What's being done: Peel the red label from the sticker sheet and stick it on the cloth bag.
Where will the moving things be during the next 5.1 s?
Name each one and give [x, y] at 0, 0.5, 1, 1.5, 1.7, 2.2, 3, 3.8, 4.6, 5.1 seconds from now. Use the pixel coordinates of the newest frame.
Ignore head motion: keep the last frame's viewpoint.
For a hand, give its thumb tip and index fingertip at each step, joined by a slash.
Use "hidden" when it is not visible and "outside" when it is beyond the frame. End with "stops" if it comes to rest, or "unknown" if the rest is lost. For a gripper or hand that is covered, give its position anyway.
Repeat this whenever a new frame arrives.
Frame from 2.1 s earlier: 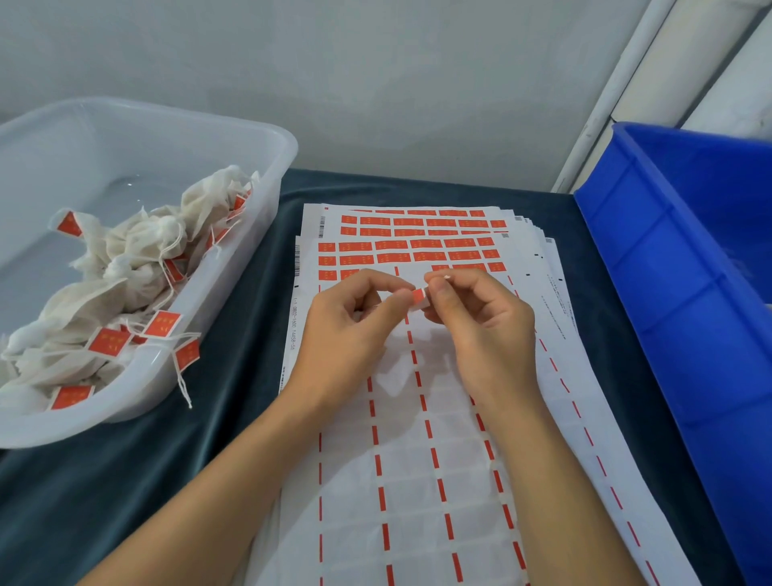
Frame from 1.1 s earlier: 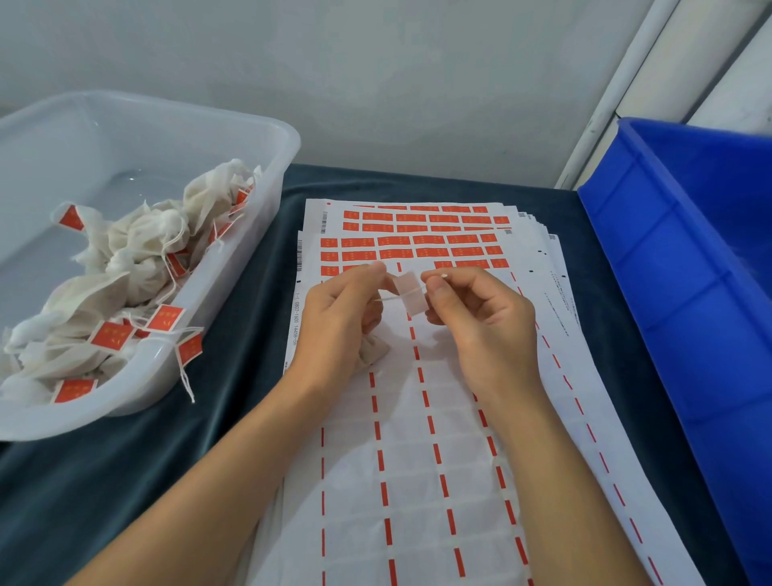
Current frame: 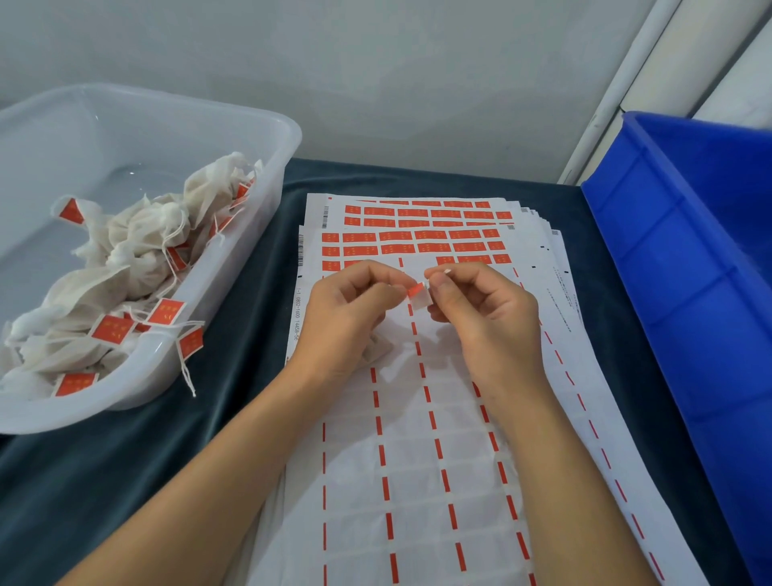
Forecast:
red label: [417, 294] [420, 298] [429, 299] [418, 298] [424, 297] [426, 303] [427, 301] [421, 300] stops
white cloth bag: [376, 350] [378, 352] [382, 355] [376, 353] [378, 356] [376, 358] [379, 357] [380, 354] [388, 355] [393, 356]
left hand: [396, 281]/[414, 290] [408, 283]/[417, 297] [418, 293]/[418, 296] [404, 278]/[415, 296] [413, 281]/[420, 298] [415, 285]/[424, 300] [414, 285]/[421, 297] [413, 279]/[414, 299] [412, 290]/[418, 301] [408, 292]/[417, 301]
right hand: [436, 271]/[430, 270] [434, 273]/[429, 270] [441, 272]/[433, 268] [431, 277]/[428, 270] [433, 274]/[429, 269] [440, 273]/[434, 272] [442, 271]/[437, 272] [432, 289]/[429, 262] [431, 288]/[418, 290] [430, 286]/[418, 290]

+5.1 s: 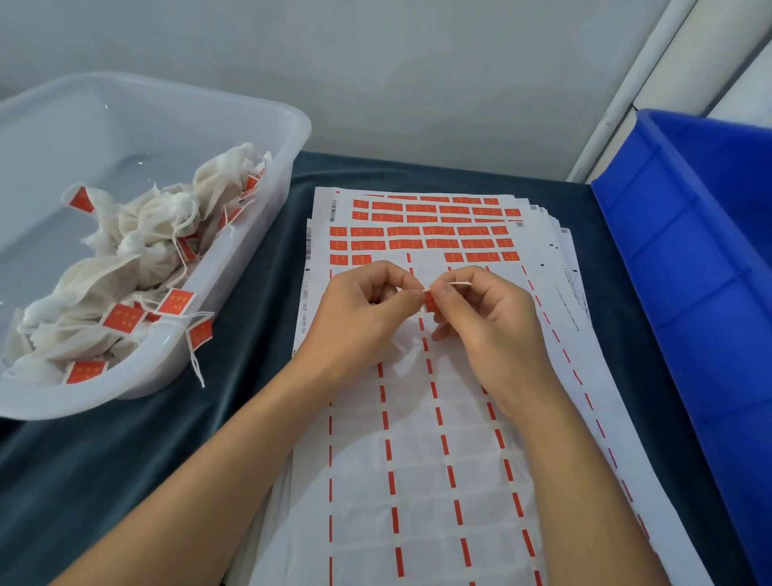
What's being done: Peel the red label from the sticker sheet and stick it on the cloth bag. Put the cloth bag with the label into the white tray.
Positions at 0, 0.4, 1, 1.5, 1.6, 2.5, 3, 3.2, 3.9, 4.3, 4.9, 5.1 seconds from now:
red label: [429, 301] [409, 291] [371, 271] [332, 252] [294, 257] [15, 290] stops
white cloth bag: [401, 352] [395, 353] [378, 301] [239, 244] [108, 184] hidden hidden hidden hidden hidden hidden hidden
left hand: [417, 288]/[426, 297] [400, 294]/[417, 295] [398, 298]/[398, 298] [249, 220]/[244, 208] [127, 179]/[123, 162] [253, 278]/[266, 270] [467, 338]/[472, 348] [461, 341]/[467, 351] [482, 375]/[493, 343] [481, 376]/[488, 349] [486, 375]/[493, 345] [487, 376]/[493, 345]
right hand: [440, 282]/[427, 286] [433, 290]/[427, 293] [426, 285]/[428, 287] [261, 251]/[277, 249] [167, 230]/[171, 228] [282, 278]/[258, 263] [481, 359]/[463, 355] [470, 357]/[458, 352] outside/[768, 192] [726, 292]/[726, 311] outside outside

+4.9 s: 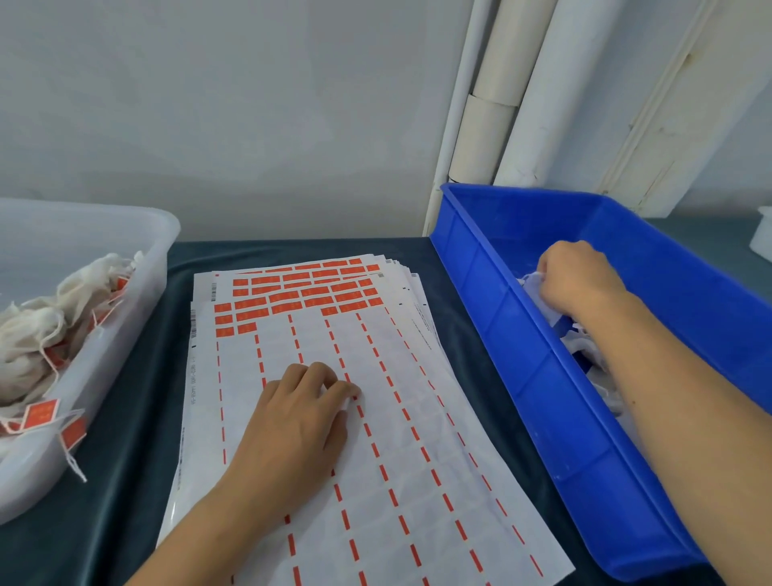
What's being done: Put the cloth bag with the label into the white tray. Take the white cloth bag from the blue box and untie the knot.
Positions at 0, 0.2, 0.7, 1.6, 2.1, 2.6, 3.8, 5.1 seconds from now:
white cloth bag: [538, 291] [534, 267] [376, 296] [272, 358] [275, 368] [293, 358] [295, 388] [289, 375]
left hand: [354, 403]/[360, 378] [355, 404]/[360, 378] [344, 375]/[323, 322] [282, 354]/[294, 343] [287, 340]/[299, 342] [290, 344]/[305, 374] [296, 348]/[319, 375] [289, 342]/[312, 356]
right hand: [559, 277]/[554, 283] [570, 242]/[553, 241] [382, 250]/[371, 264] [245, 332]/[246, 328] [254, 311]/[253, 316] [317, 270]/[302, 287] [294, 339]/[281, 339] [301, 319]/[302, 336]

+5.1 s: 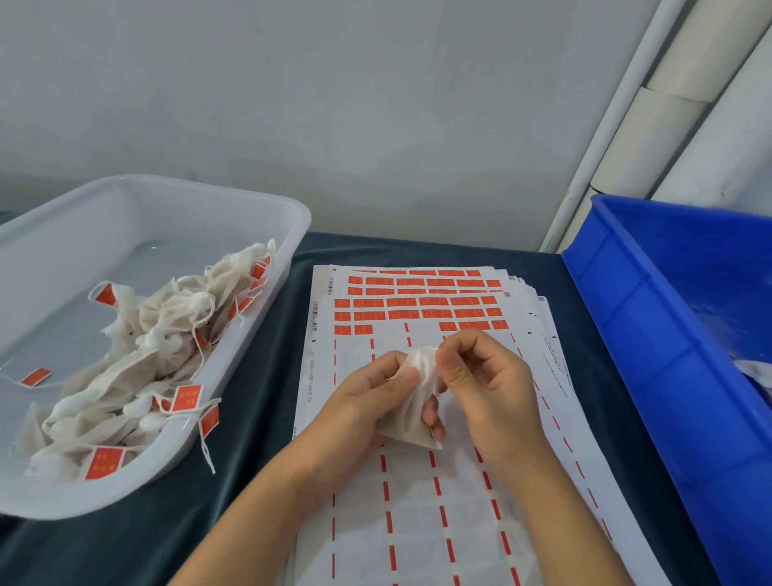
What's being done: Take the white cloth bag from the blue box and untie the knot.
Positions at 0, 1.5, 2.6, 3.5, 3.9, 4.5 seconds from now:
white cloth bag: [414, 401] [398, 381] [410, 389] [391, 373] [392, 371] [398, 376]
left hand: [418, 364]/[436, 381] [423, 373]/[424, 387] [422, 380]/[426, 394] [404, 362]/[409, 367] [405, 363]/[413, 372] [414, 367]/[422, 388]
right hand: [439, 344]/[433, 360] [420, 362]/[418, 367] [427, 372]/[417, 356] [410, 373]/[406, 366] [416, 366]/[414, 359] [422, 365]/[417, 354]

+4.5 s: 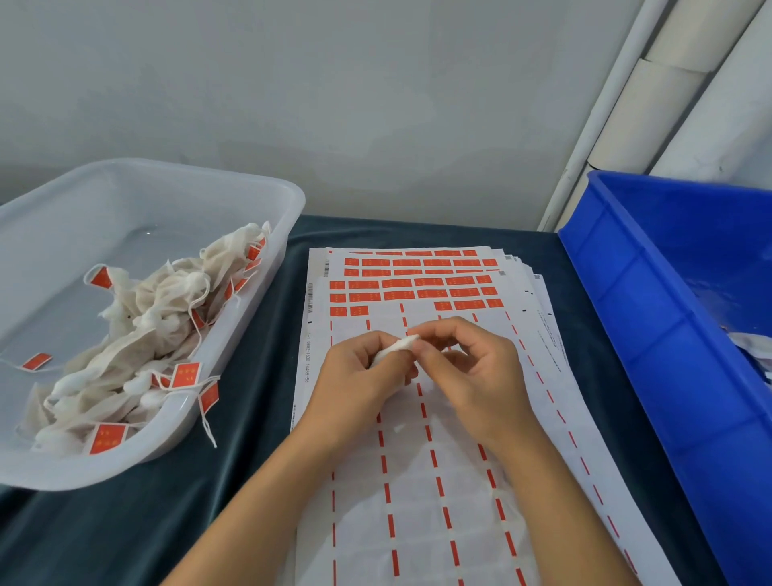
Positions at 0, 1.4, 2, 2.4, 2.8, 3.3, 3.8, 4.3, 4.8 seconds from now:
white cloth bag: [394, 353] [438, 369] [419, 351] [419, 355] [392, 344] [394, 363] [403, 363] [396, 351] [390, 347]
left hand: [410, 344]/[418, 364] [429, 358]/[438, 383] [420, 349]/[429, 368] [414, 349]/[425, 384] [397, 316]/[428, 325] [414, 355]/[414, 375] [416, 352]/[425, 362] [414, 337]/[417, 345] [399, 337]/[409, 355]
right hand: [418, 341]/[413, 331] [516, 295]/[495, 302] [440, 335]/[430, 328] [432, 336]/[428, 339] [413, 349]/[413, 342] [415, 347]/[414, 345] [425, 345]/[421, 347] [416, 343]/[412, 351] [412, 342]/[407, 336]

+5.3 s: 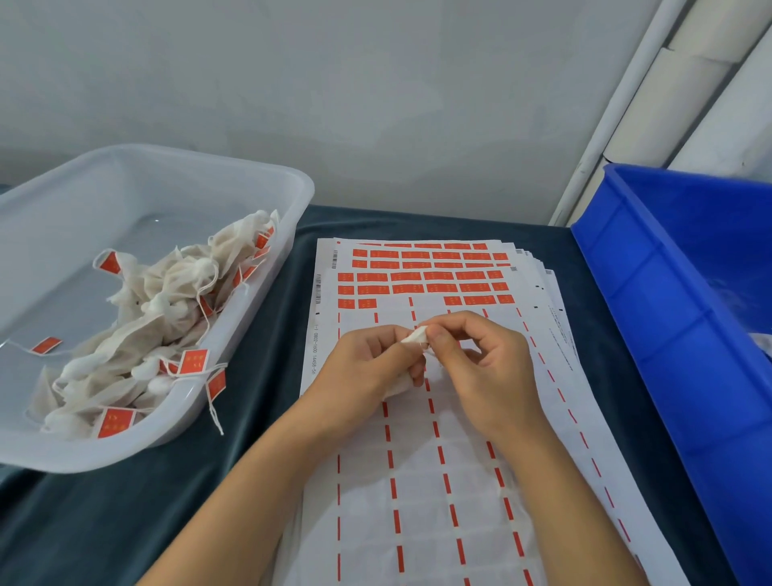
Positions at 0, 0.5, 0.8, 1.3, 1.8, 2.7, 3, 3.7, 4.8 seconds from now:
white cloth bag: [409, 350] [405, 342] [404, 337] [402, 342] [400, 349] [399, 347] [396, 347] [387, 340] [400, 323]
left hand: [421, 333]/[430, 374] [415, 322]/[424, 363] [411, 327]/[422, 356] [413, 337]/[423, 348] [413, 342]/[426, 355] [406, 341]/[427, 338] [405, 343]/[436, 313] [411, 324]/[424, 343] [398, 309]/[410, 333]
right hand: [429, 329]/[421, 326] [421, 343]/[422, 328] [421, 345]/[423, 328] [428, 343]/[426, 339] [420, 352]/[428, 351] [444, 340]/[436, 364] [449, 335]/[432, 352] [446, 339]/[421, 359] [425, 334]/[414, 348]

